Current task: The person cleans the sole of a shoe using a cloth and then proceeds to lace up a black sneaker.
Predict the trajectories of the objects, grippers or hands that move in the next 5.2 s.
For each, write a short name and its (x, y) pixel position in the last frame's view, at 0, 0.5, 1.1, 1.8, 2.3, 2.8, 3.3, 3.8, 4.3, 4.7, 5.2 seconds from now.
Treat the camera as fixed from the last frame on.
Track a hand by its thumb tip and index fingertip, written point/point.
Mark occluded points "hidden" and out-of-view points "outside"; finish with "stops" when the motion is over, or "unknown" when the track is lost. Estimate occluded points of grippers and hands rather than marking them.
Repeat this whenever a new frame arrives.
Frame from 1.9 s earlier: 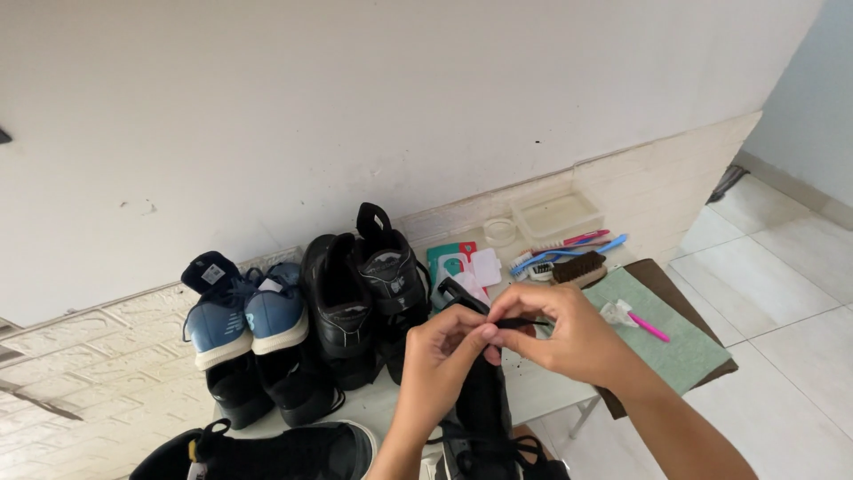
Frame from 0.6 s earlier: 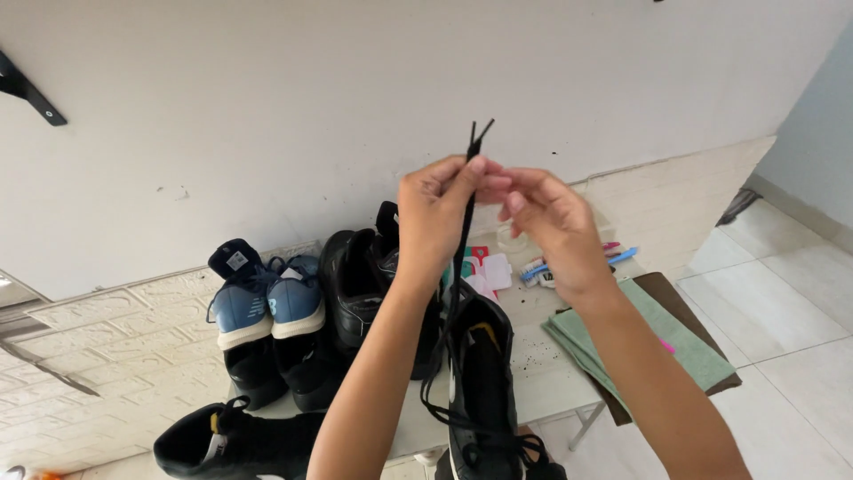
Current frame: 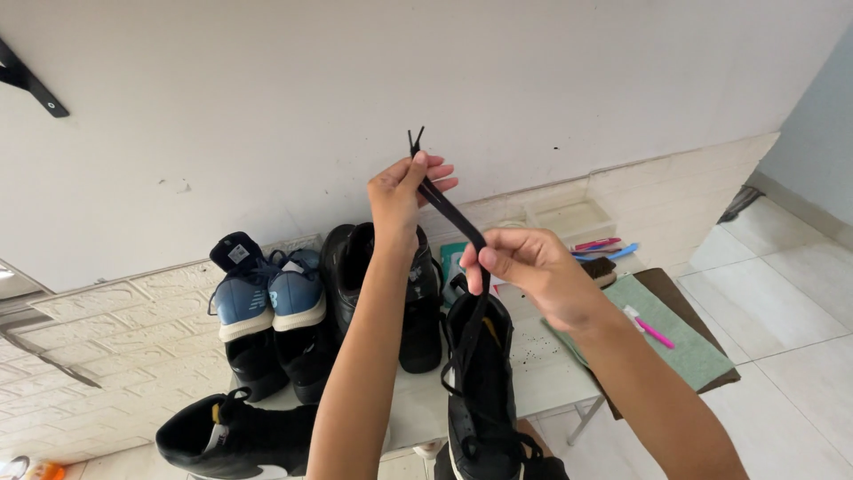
black shoelace: (473, 243) (468, 246) (469, 281) (453, 261) (462, 317) (477, 331) (471, 341) (475, 356) (481, 407) (483, 435) (493, 442)
black high-top sneaker with white swoosh: (481, 393) (481, 393) (481, 393) (481, 393) (481, 411) stops
left hand: (421, 155)/(440, 161) (452, 228)/(506, 250) (472, 309)/(492, 334) (450, 194)/(473, 216) (468, 258)/(481, 275) (487, 292)/(496, 312) (489, 294)/(496, 315) (489, 296)/(495, 318) (517, 308)/(480, 329) outside outside/(476, 476)
right hand: (478, 251)/(466, 263) (448, 163)/(438, 166) (479, 157)/(470, 158) (442, 268)/(426, 288) (492, 461)/(499, 443) (510, 457)/(517, 450) outside/(491, 457) outside/(494, 466) (489, 475)/(486, 458) (493, 471)/(490, 472) (530, 437)/(517, 441)

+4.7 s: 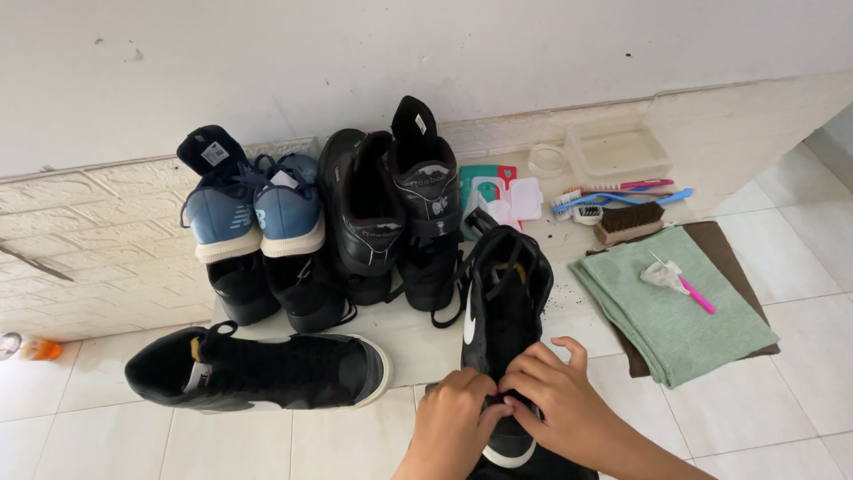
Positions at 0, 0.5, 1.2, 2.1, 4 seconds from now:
black shoelace: (498, 360) (512, 370) (497, 382) (523, 408) (616, 442)
left hand: (505, 404)/(487, 401) (490, 409)/(490, 401) (498, 421)/(492, 416) (517, 405)/(507, 388) (515, 404)/(505, 402)
right hand: (508, 398)/(504, 398) (556, 372)/(541, 374) (507, 422)/(511, 424) (539, 426)/(545, 434) outside/(821, 466)

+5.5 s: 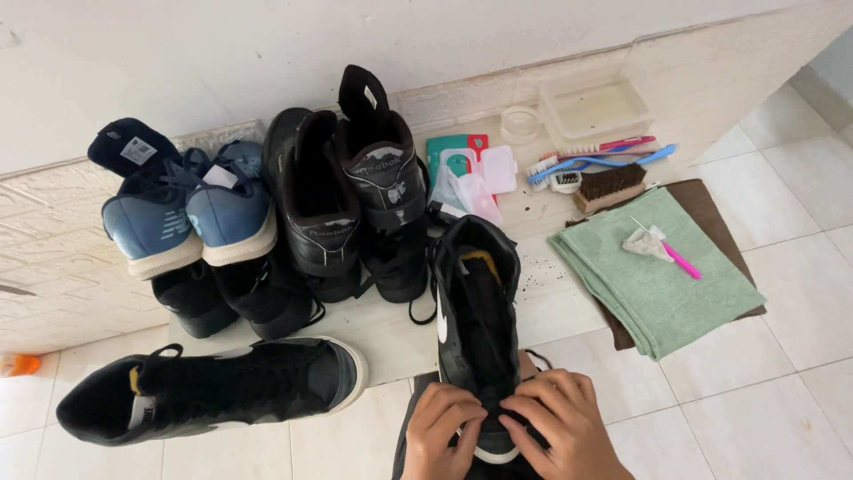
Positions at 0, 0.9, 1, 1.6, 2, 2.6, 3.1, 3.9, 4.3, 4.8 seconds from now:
black shoelace: (490, 397) (478, 412) (478, 412) (474, 412) (473, 411) (472, 411) (475, 405) stops
left hand: (481, 405)/(484, 413) (483, 428)/(478, 422) (482, 428)/(477, 422) (471, 427)/(473, 423) (473, 425)/(472, 420) (469, 419)/(466, 421) (469, 418)/(472, 408) (467, 412)/(467, 419) (469, 407)/(470, 411) (471, 402)/(468, 398)
right hand: (506, 414)/(506, 407) (483, 423)/(483, 425) (482, 421)/(484, 427) (476, 416)/(486, 419) (479, 415)/(491, 427) (481, 415)/(487, 425) (488, 406)/(496, 426) (488, 396)/(486, 415) (480, 401)/(484, 412) (499, 388)/(485, 408)

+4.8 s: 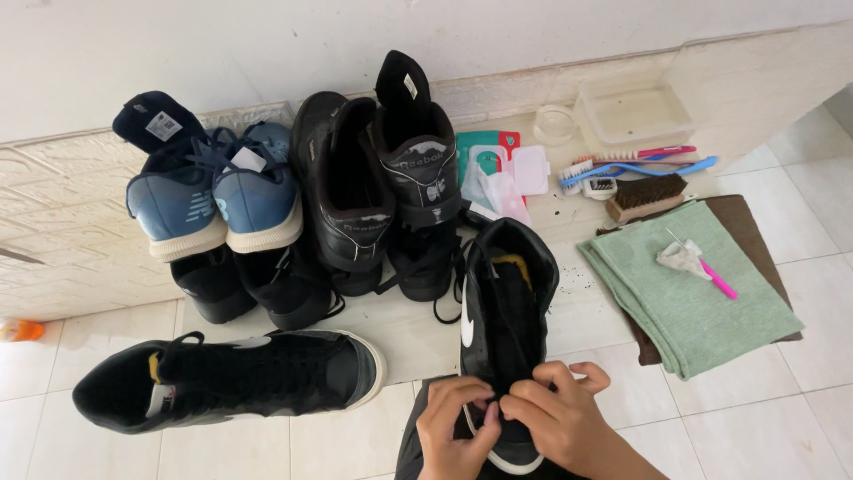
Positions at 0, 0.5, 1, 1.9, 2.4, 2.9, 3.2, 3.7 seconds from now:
black shoelace: (496, 400) (494, 406) (492, 402) (493, 416) (488, 408) (487, 406) (493, 410) (477, 410)
left hand: (494, 401)/(492, 397) (485, 413)/(488, 418) (485, 403)/(488, 395) (497, 418)/(487, 421) (477, 394)/(481, 406) (479, 392)/(482, 409) (493, 407)/(487, 407) (469, 407)/(472, 409)
right hand: (528, 389)/(509, 408) (543, 395)/(506, 422) (513, 394)/(513, 421) (520, 391)/(502, 424) (522, 390)/(504, 424) (526, 388)/(502, 421) (524, 390)/(506, 416) (524, 393)/(509, 425)

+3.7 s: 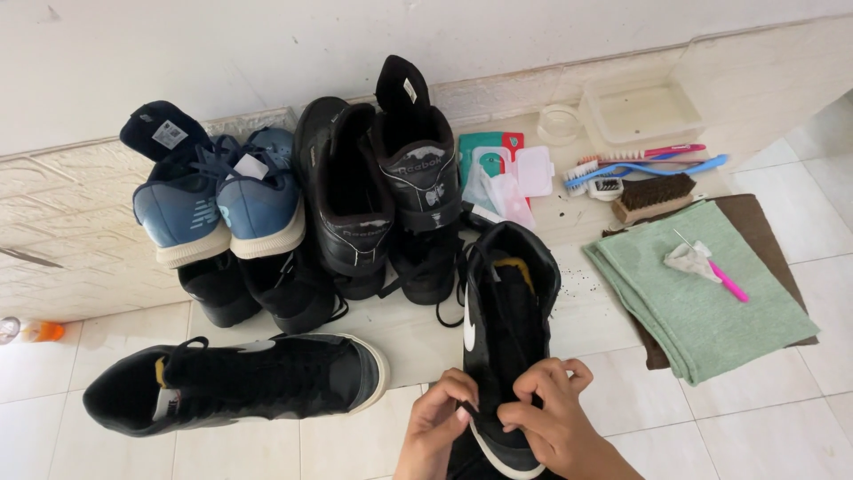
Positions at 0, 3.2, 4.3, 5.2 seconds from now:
black shoelace: (477, 413) (441, 426) (604, 419) (479, 401)
left hand: (469, 410)/(472, 411) (333, 445)/(342, 457) (441, 303)/(446, 264) (434, 342)/(442, 331)
right hand: (525, 396)/(509, 428) (542, 393)/(532, 395) (736, 468)/(721, 464) (537, 411)/(526, 414)

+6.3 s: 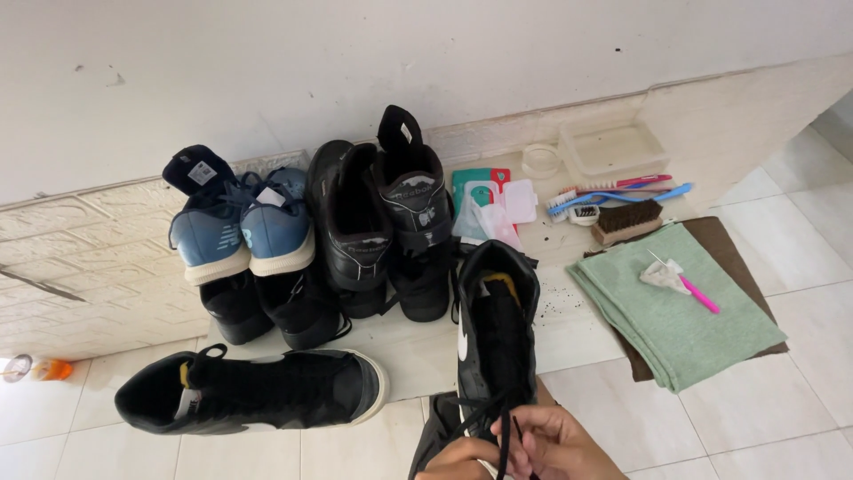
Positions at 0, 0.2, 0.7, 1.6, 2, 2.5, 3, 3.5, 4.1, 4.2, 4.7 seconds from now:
black shoelace: (501, 424) (509, 422) (513, 401) (553, 213) (553, 221) (535, 204) (539, 252) (566, 299) (564, 303) (578, 303) (601, 267)
left hand: (497, 462)/(514, 479) (510, 466)/(522, 479) (510, 417)/(495, 393) (522, 272)/(541, 305) (591, 114)/(619, 147) (529, 92)/(563, 102) (461, 133)/(484, 156) (523, 377)/(498, 353) (521, 431)/(497, 393) (523, 426)/(503, 395) (520, 430)/(501, 398)
right hand: (523, 436)/(490, 432) (519, 420)/(490, 418) (529, 390)/(516, 405) (612, 143)/(603, 145) (555, 252)/(502, 260) (547, 205)/(521, 245) (607, 304)/(594, 351) (611, 226)/(596, 277) (622, 217)/(614, 265) (616, 236)/(639, 267) (684, 170)/(710, 177)

